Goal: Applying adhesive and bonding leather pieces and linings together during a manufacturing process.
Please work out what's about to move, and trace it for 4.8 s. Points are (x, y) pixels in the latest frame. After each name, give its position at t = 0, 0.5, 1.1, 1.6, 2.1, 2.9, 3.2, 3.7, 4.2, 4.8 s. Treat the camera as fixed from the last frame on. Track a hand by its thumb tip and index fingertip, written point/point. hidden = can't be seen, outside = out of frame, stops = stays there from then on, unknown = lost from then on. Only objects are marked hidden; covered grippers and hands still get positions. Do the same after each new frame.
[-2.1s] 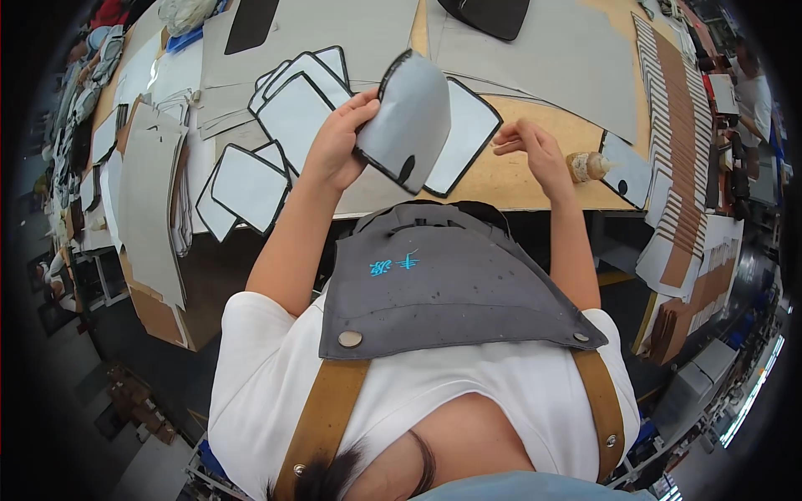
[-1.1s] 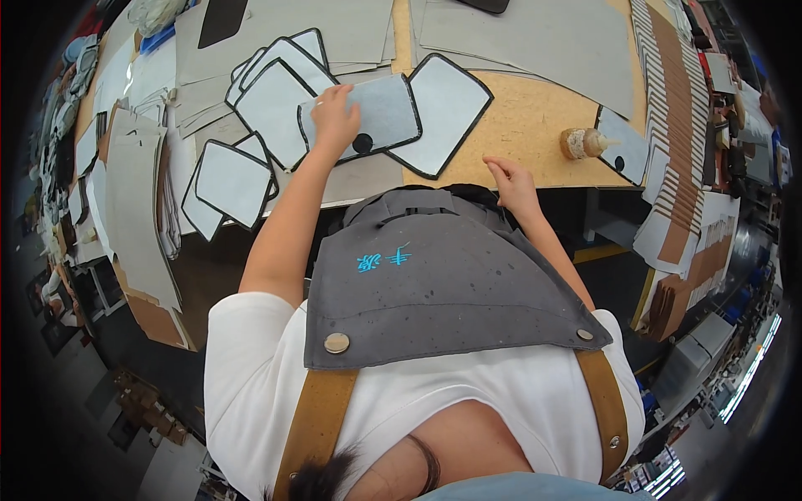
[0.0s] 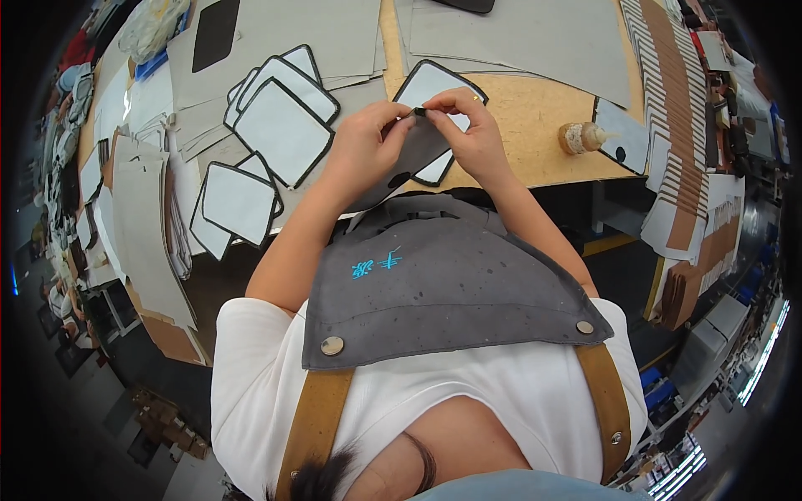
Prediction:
black leather piece with pale backing and black dot: (403, 153) (398, 126) (419, 111) (513, 57) (543, 79) (439, 142) (439, 133) stops
left hand: (406, 122)/(407, 115) (390, 90)/(396, 97) (405, 61)/(429, 67) (383, 132)/(368, 114) (395, 133)/(395, 122) (389, 127)/(393, 128) (384, 125)/(380, 116) (389, 126)/(388, 106) (389, 127)/(388, 105) (386, 124)/(384, 110)
right hand: (432, 115)/(429, 107) (469, 144)/(436, 121) (463, 118)/(433, 115) (555, 93)/(555, 75) (578, 108)/(577, 92) (464, 121)/(457, 115) (445, 104)/(451, 110) (449, 107)/(455, 114) stops

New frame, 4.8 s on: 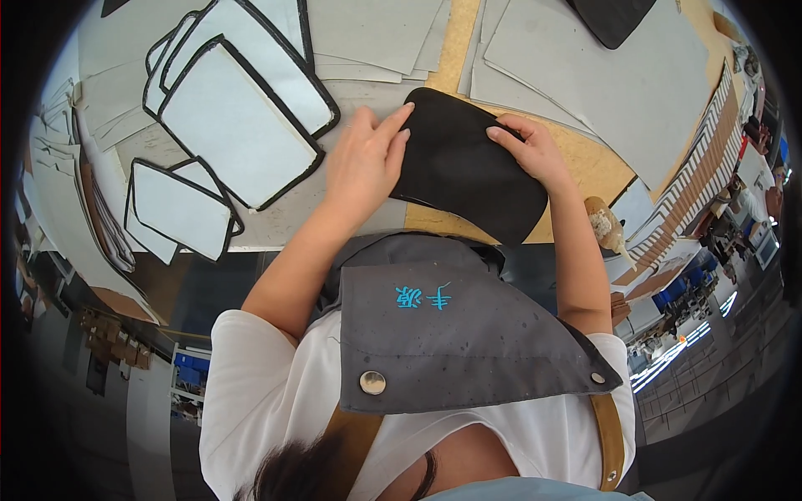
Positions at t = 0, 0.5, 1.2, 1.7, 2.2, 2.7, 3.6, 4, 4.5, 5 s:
black leather piece with pale backing and black dot: (466, 164) (465, 165) (463, 165) (460, 165) (464, 160) (457, 159) (451, 154) (454, 154) stops
left hand: (400, 135)/(401, 110) (405, 143)/(421, 112) (411, 134)/(428, 95) (430, 153)/(456, 118) (433, 149)/(458, 115) (441, 148)/(466, 117) (462, 162)/(487, 132) (421, 139)/(435, 98) (466, 160)/(496, 138) (475, 162)/(504, 139)
right hand: (489, 133)/(488, 134) (486, 132)/(486, 133) (481, 130)/(480, 131) (477, 128)/(480, 132) (519, 155)/(518, 156) (513, 144)/(511, 144) (507, 142)/(508, 143) (507, 141)/(509, 141) (515, 159)/(512, 157) (524, 157)/(515, 161)

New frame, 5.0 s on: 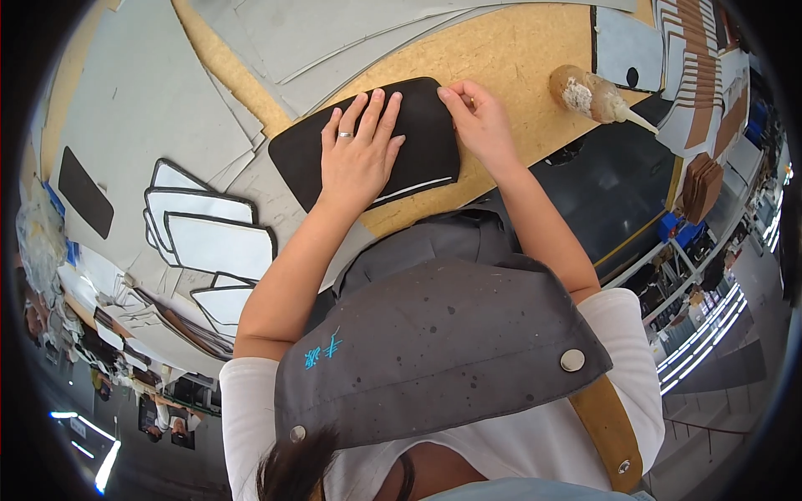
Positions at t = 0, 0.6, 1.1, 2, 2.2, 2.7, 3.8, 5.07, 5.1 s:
left hand: (397, 137)/(398, 98) (401, 131)/(403, 92) (409, 140)/(403, 98) (411, 129)/(424, 95) (408, 128)/(424, 93) (405, 126)/(420, 92) (418, 130)/(410, 90) (431, 125)/(433, 86) (428, 125)/(429, 85)
right hand: (442, 92)/(442, 102) (436, 92)/(440, 103) (432, 86)/(441, 102) (439, 123)/(451, 126) (447, 128)/(463, 120) (442, 150)/(445, 165) (446, 136)/(449, 148) stops

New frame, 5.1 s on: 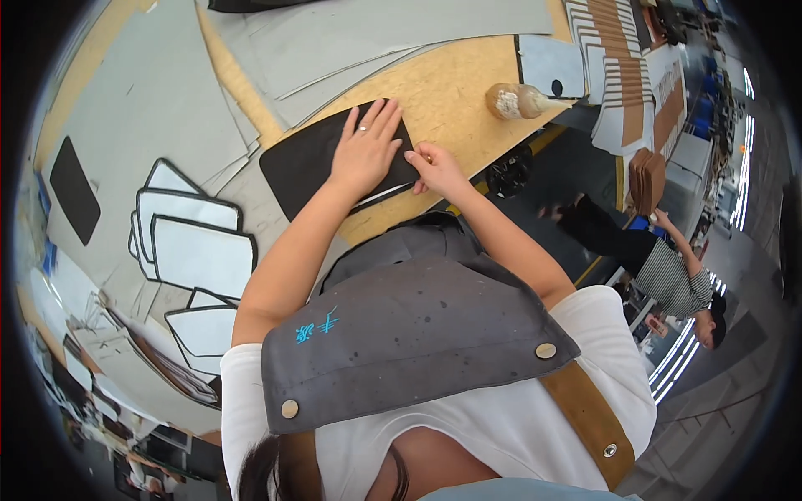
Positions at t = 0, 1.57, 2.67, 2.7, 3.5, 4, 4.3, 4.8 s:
black leather piece with pale backing and black dot: (338, 159) (378, 197) (369, 205) (370, 207) (360, 204) (368, 205) (337, 204) (368, 189)
white-lined panel with black border: hidden (355, 164) (326, 177) (329, 176) (333, 189) (331, 188) (322, 217) (322, 217)
left hand: (395, 143)/(396, 110) (319, 197)/(308, 158) (343, 160)/(345, 132) (344, 160)/(346, 132) (334, 181)/(344, 161) (348, 152)/(361, 136) (273, 220)/(267, 199) (325, 227)/(331, 219)
right hand: (406, 154)/(412, 166) (343, 200)/(335, 198) (393, 196)/(372, 189) (395, 204)/(377, 196) (363, 211)/(357, 207) (369, 218)/(352, 207) (365, 186)/(350, 186) (360, 172)/(354, 153)

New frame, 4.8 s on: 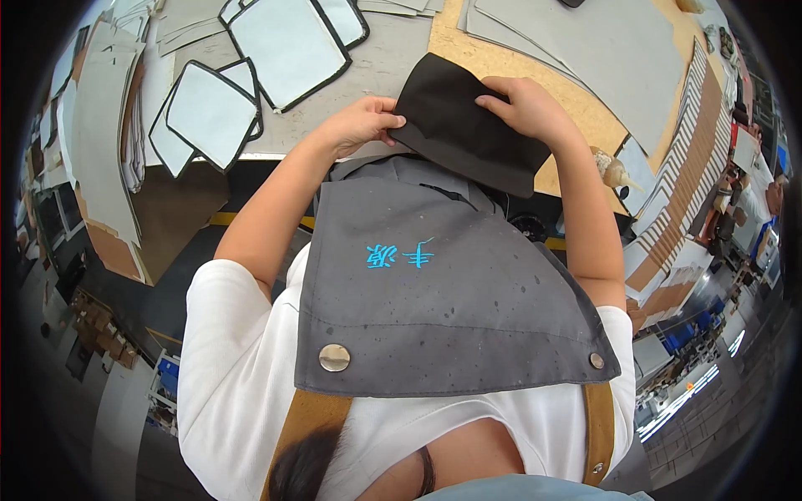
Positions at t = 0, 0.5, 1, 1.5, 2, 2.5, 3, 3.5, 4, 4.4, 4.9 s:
black leather piece with pale backing and black dot: (466, 123) (453, 141) stops
left hand: (404, 118)/(412, 119) (403, 112)/(401, 103) (399, 120)/(409, 108) (398, 121)/(414, 103) (398, 121)/(411, 102) (399, 122)/(413, 103) (398, 119)/(411, 102) (405, 123)/(420, 108) (405, 125)/(423, 105) (409, 131)/(426, 103) (419, 124)/(430, 100)
right hand: (479, 104)/(480, 92) (456, 119)/(456, 117) (450, 119)/(453, 115) (450, 119)/(453, 113) (448, 119)/(453, 117) (448, 121)/(455, 118) (448, 120)/(451, 113) (448, 119)/(450, 112) (456, 121)/(470, 120) (450, 107)/(454, 108) (449, 105)/(453, 105)

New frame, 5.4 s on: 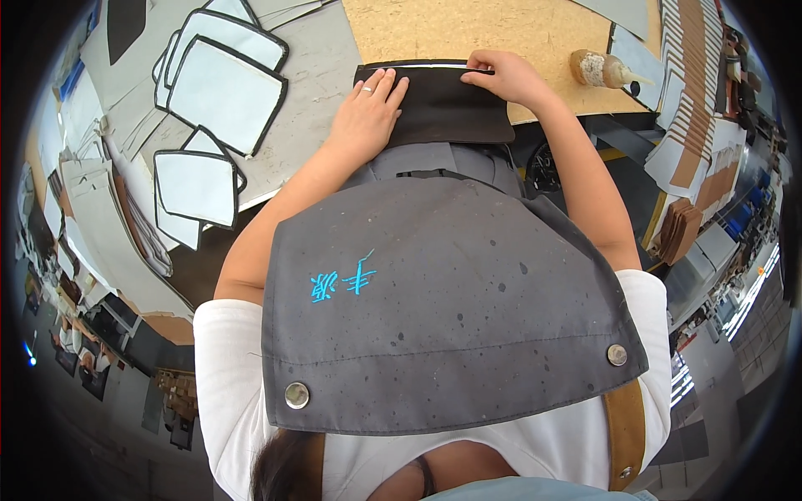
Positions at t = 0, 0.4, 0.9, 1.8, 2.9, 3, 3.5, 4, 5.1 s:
left hand: (396, 111)/(402, 79) (402, 112)/(411, 77) (423, 109)/(425, 73) (442, 114)/(455, 79) (462, 110)/(473, 81) (464, 109)/(474, 81) (470, 107)/(479, 81) (468, 106)/(479, 81) (466, 96)/(481, 72)
right hand: (461, 78)/(474, 71) (459, 76)/(463, 72) (454, 75)/(463, 71) (486, 78)/(489, 79) (484, 80)/(488, 80) (485, 79)/(488, 80) (545, 74)/(550, 77) (487, 73)/(489, 74) (498, 71)/(494, 63)

